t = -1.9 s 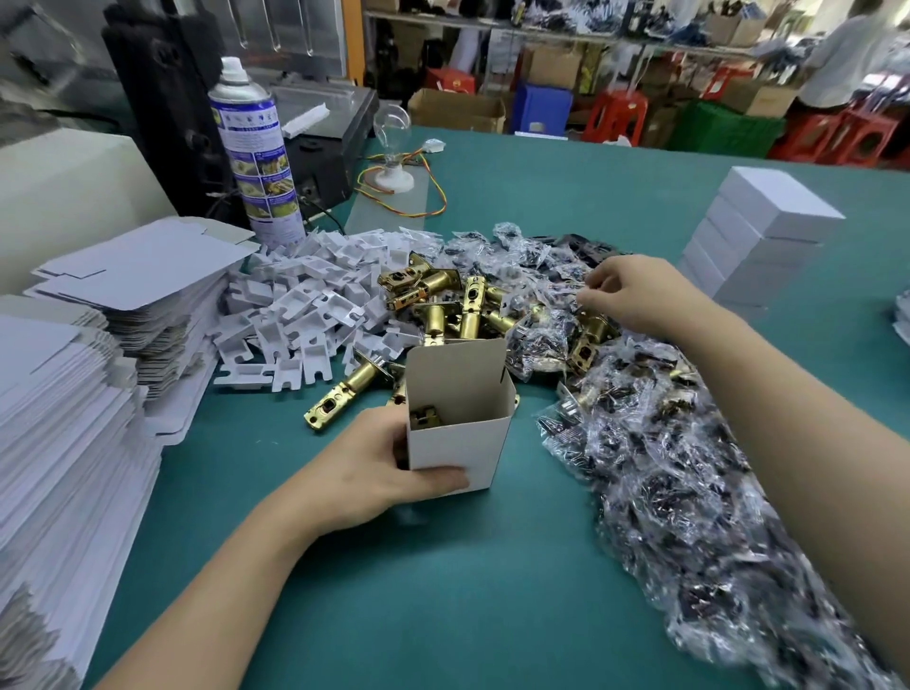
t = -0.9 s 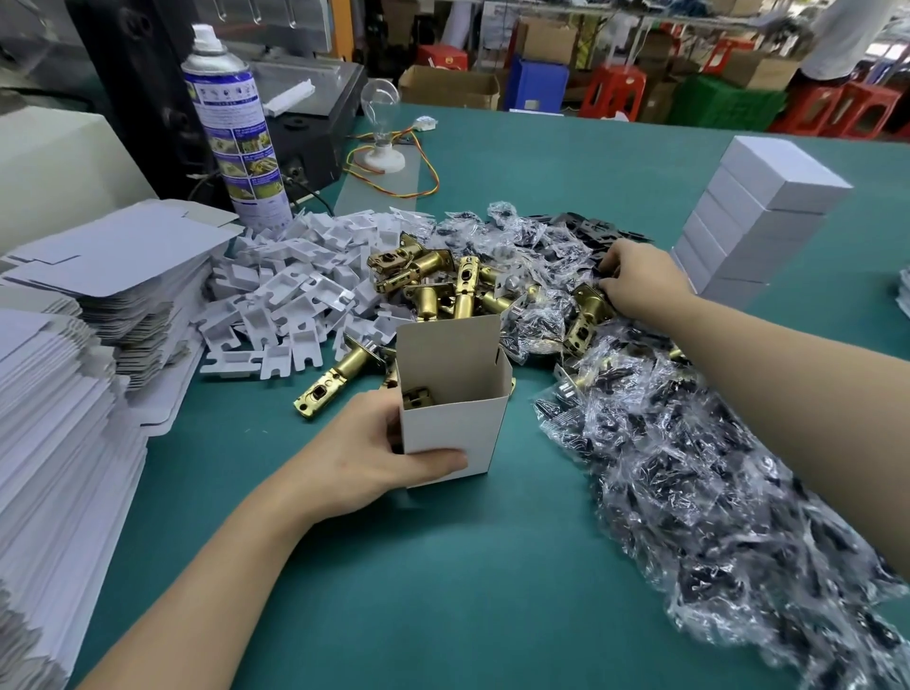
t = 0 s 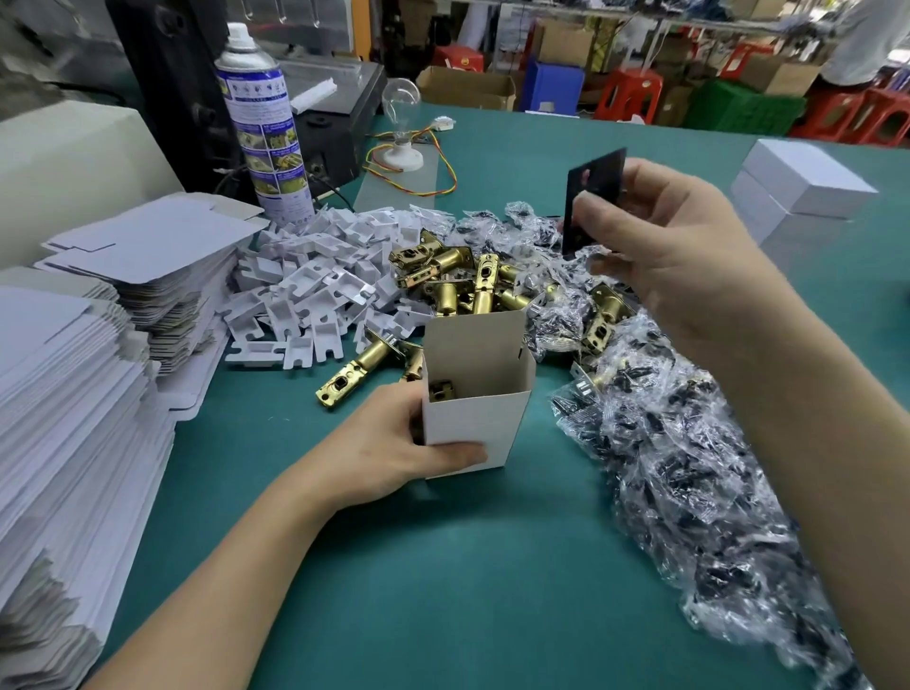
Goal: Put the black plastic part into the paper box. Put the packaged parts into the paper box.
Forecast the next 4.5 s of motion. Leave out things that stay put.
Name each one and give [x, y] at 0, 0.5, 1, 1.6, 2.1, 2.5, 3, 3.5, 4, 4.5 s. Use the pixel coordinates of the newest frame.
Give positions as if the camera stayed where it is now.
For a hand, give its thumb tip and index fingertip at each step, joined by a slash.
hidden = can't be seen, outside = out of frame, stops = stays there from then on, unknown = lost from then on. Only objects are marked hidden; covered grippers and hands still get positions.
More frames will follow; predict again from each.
white paper box with parts: [476, 405] [474, 409] [468, 412] [475, 405] [475, 403] [475, 404] [477, 404] [474, 409] [467, 412] [457, 415]
black plastic plate: [593, 199] [494, 333] [494, 366] hidden hidden hidden hidden hidden hidden hidden
small clear bag of parts: [577, 408] [577, 408] [577, 408] [577, 408] [577, 408] [569, 407] [562, 336] [480, 370] [459, 382] hidden
right hand: [582, 200]/[571, 183] [481, 347]/[503, 329] [490, 372]/[481, 354] [519, 333]/[523, 322] [575, 394]/[579, 369] [556, 407]/[549, 378] [568, 316]/[568, 317] [492, 342]/[497, 334] [480, 365]/[488, 361] [445, 360]/[477, 391]

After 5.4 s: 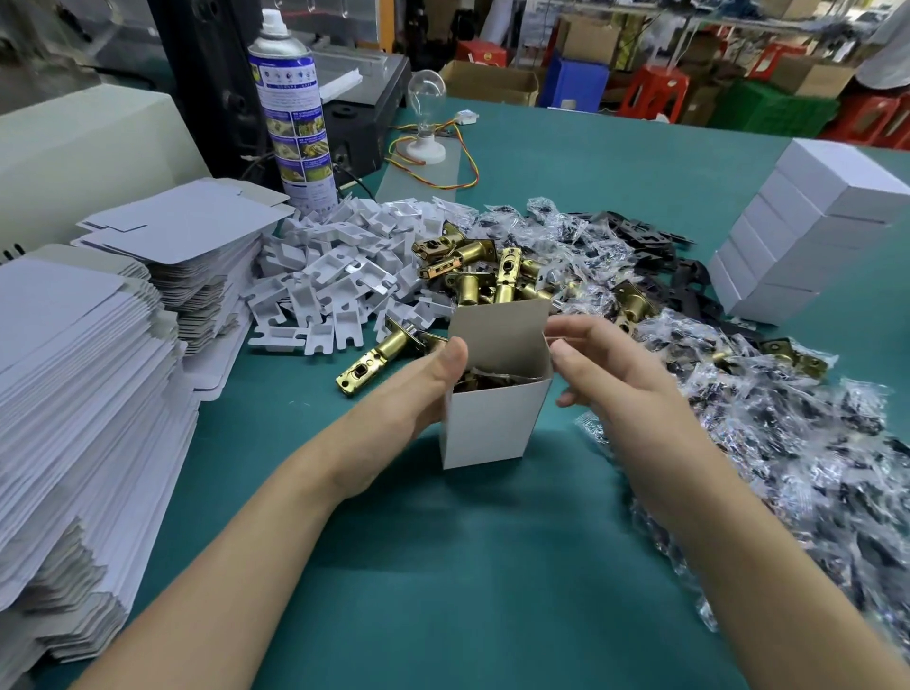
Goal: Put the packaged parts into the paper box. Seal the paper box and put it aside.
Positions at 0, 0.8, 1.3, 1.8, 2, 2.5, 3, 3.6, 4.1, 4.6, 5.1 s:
white paper box with parts: [495, 398] [489, 409] [500, 407] [495, 407] [495, 408] [492, 411] stops
left hand: [469, 341]/[505, 339] [493, 361]/[508, 329] [504, 384]/[498, 364] [481, 372]/[494, 345] [470, 358]/[494, 350] [469, 370]/[494, 358] [479, 382]/[497, 368] [479, 374]/[498, 356] [488, 390]/[492, 367] [487, 390]/[496, 374] [488, 396]/[501, 378]
right hand: [548, 351]/[531, 337] [512, 363]/[516, 347] [558, 360]/[517, 350] [525, 364]/[512, 343] [522, 364]/[507, 343] [529, 368]/[502, 350] [528, 373]/[508, 361] [535, 370]/[513, 355] [513, 381]/[513, 363] [518, 377]/[513, 367] [511, 386]/[508, 380]

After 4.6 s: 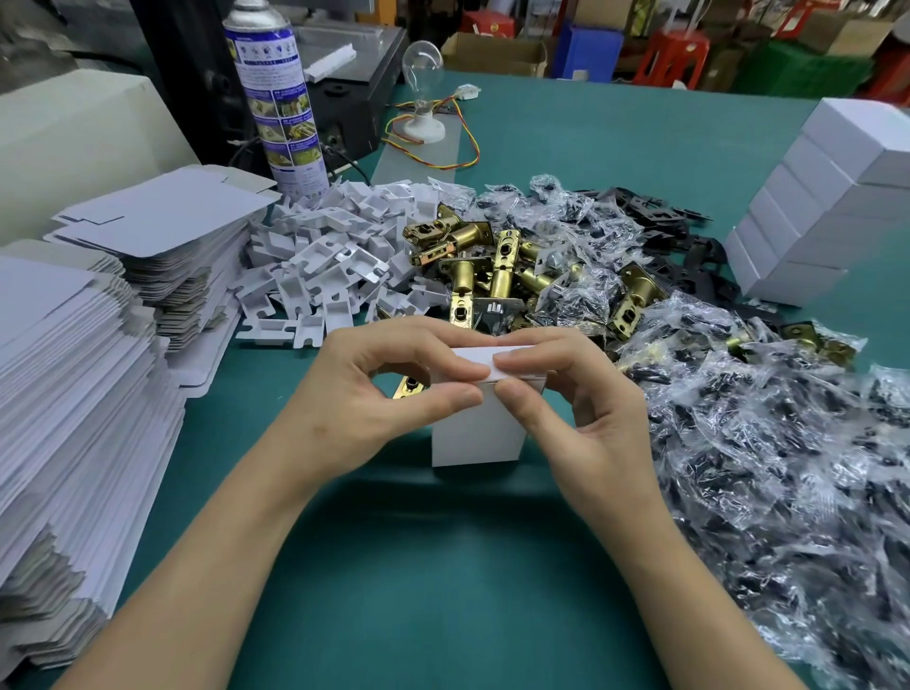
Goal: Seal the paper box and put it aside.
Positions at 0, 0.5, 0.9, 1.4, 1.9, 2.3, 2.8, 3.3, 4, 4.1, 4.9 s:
white paper box with parts: [479, 414] [479, 414] [475, 397] [456, 340] [486, 162] [447, 145] [411, 167] [403, 167] stops
white folding cardboard box blank: [166, 211] [166, 211] [166, 211] [166, 211] [166, 211] [166, 211] [166, 211] [166, 211] [166, 211] [166, 211] [215, 55]
left hand: [474, 387]/[484, 368] [475, 393]/[488, 373] [456, 365]/[468, 338] [388, 294]/[412, 295] [437, 337]/[447, 305] [481, 378]/[501, 346] [492, 392]/[519, 366] [487, 387]/[513, 369] [481, 375]/[507, 365] [478, 374]/[503, 365] [419, 343]/[432, 345]
right hand: [507, 372]/[502, 361] [501, 381]/[498, 374] [476, 418]/[494, 334] [432, 407]/[487, 322] [472, 188]/[506, 143] [443, 149]/[469, 123] [426, 174]/[433, 155] [432, 177]/[434, 154] [419, 151]/[409, 161] [365, 132]/[355, 126] [319, 70]/[294, 28]

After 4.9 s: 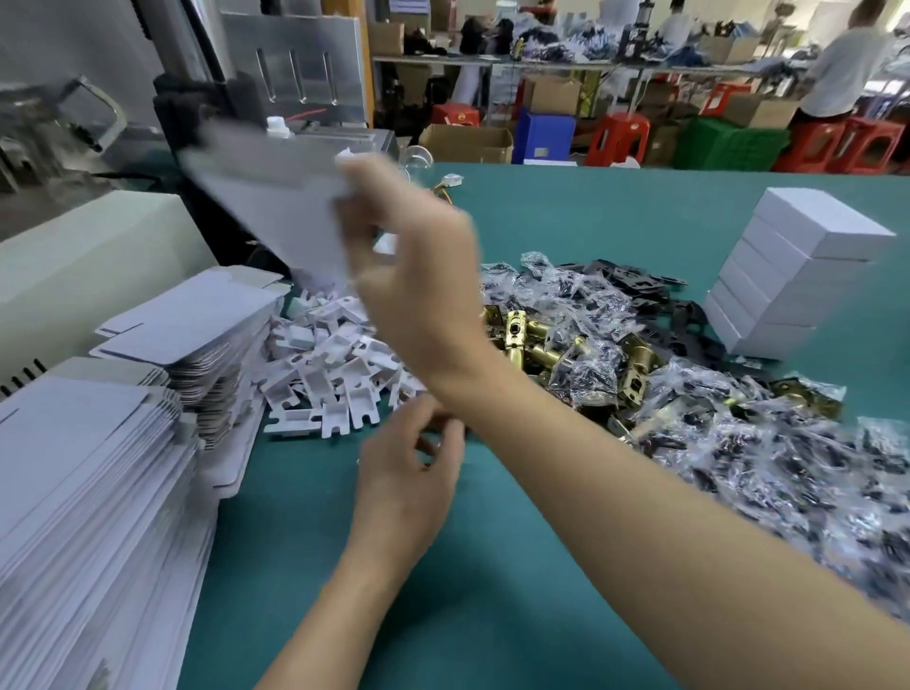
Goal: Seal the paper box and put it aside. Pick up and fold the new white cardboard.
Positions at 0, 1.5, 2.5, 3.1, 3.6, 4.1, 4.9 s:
white folding cardboard box blank: [277, 199] [481, 510] [491, 469] [472, 456] [452, 449] [497, 431] [487, 417]
left hand: [450, 426]/[464, 428] [420, 395]/[444, 425] [451, 383]/[455, 392] [487, 417]/[483, 398] [467, 406]/[444, 395] [469, 394]/[478, 399] [458, 405]/[432, 378]
right hand: [370, 209]/[350, 179] [493, 434]/[418, 448] [494, 425]/[465, 411] [497, 415]/[502, 402] [473, 420]/[459, 409] [522, 395]/[495, 408] [532, 380]/[484, 395]

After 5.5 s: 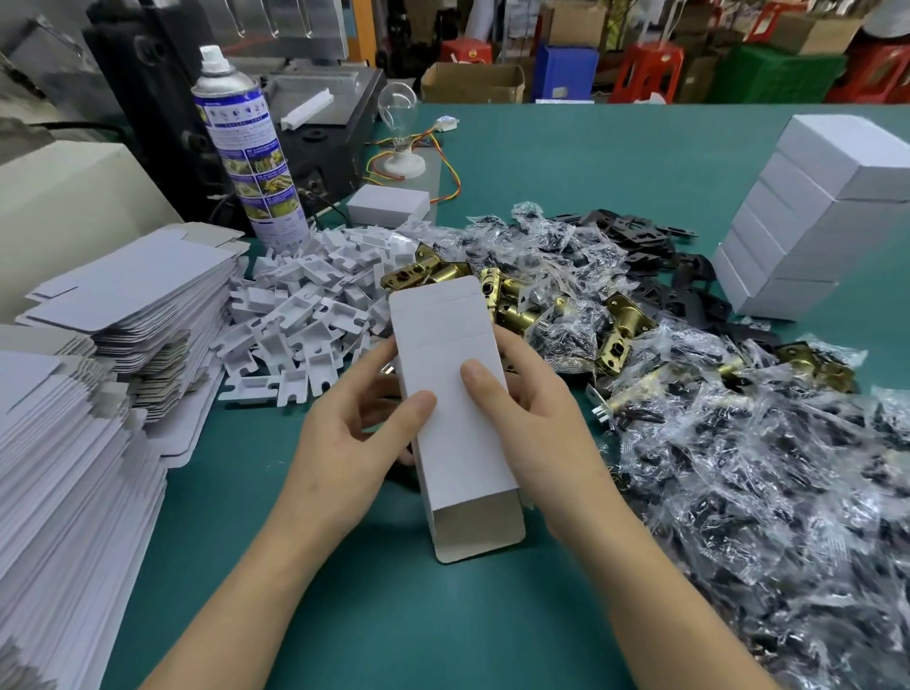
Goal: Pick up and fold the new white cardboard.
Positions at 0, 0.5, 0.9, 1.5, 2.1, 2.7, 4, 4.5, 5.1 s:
white folding cardboard box blank: [455, 413] [440, 454] [452, 474] [460, 454] [468, 465] [469, 463] [452, 458] [466, 497] [467, 486]
left hand: [421, 392]/[411, 323] [402, 376]/[425, 367] [417, 390]/[420, 334] [420, 382]/[420, 398] [424, 391]/[425, 346] [437, 396]/[420, 340] [398, 391]/[425, 337] [398, 387]/[423, 350] [411, 392]/[430, 374]
right hand: [469, 364]/[464, 315] [465, 369]/[460, 380] [454, 381]/[454, 397] [470, 364]/[462, 378] [468, 369]/[464, 387] [469, 363]/[467, 380] [464, 388]/[412, 373] [432, 406]/[388, 389] [430, 439]/[384, 396]

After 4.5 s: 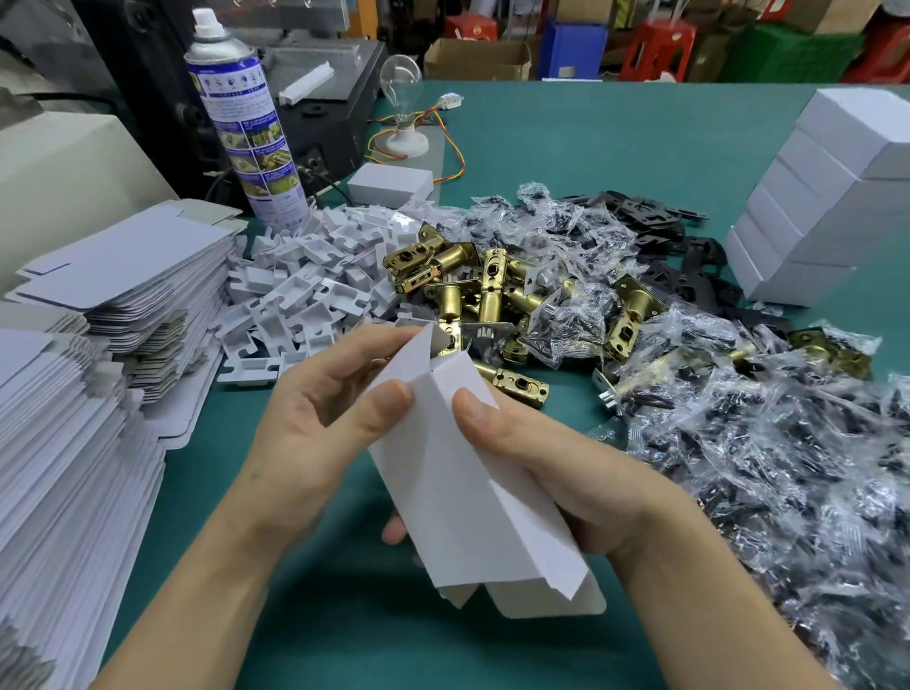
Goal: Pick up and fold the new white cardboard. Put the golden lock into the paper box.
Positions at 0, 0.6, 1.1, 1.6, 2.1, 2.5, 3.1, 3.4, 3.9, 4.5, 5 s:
white folding cardboard box blank: [472, 481] [473, 470] [478, 473] [481, 463] [489, 468] [474, 403] [504, 358] [485, 393] [486, 420] [438, 394] [480, 420]
left hand: [401, 367]/[428, 330] [415, 372]/[435, 355] [414, 374]/[454, 345] [411, 362]/[442, 315] [423, 368]/[457, 332] [360, 322]/[394, 300] [477, 438]/[470, 349] [468, 426]/[433, 306] [472, 462]/[479, 416] [428, 441]/[438, 381] [459, 463]/[462, 426]
right hand: [438, 387]/[391, 370] [436, 421]/[386, 377] [450, 422]/[394, 369] [449, 406]/[406, 361] [447, 380]/[404, 358] [479, 351]/[433, 413] [474, 370]/[492, 307] [489, 339]/[467, 319] [589, 291]/[552, 344] [524, 402]/[530, 355] [507, 367]/[537, 289]

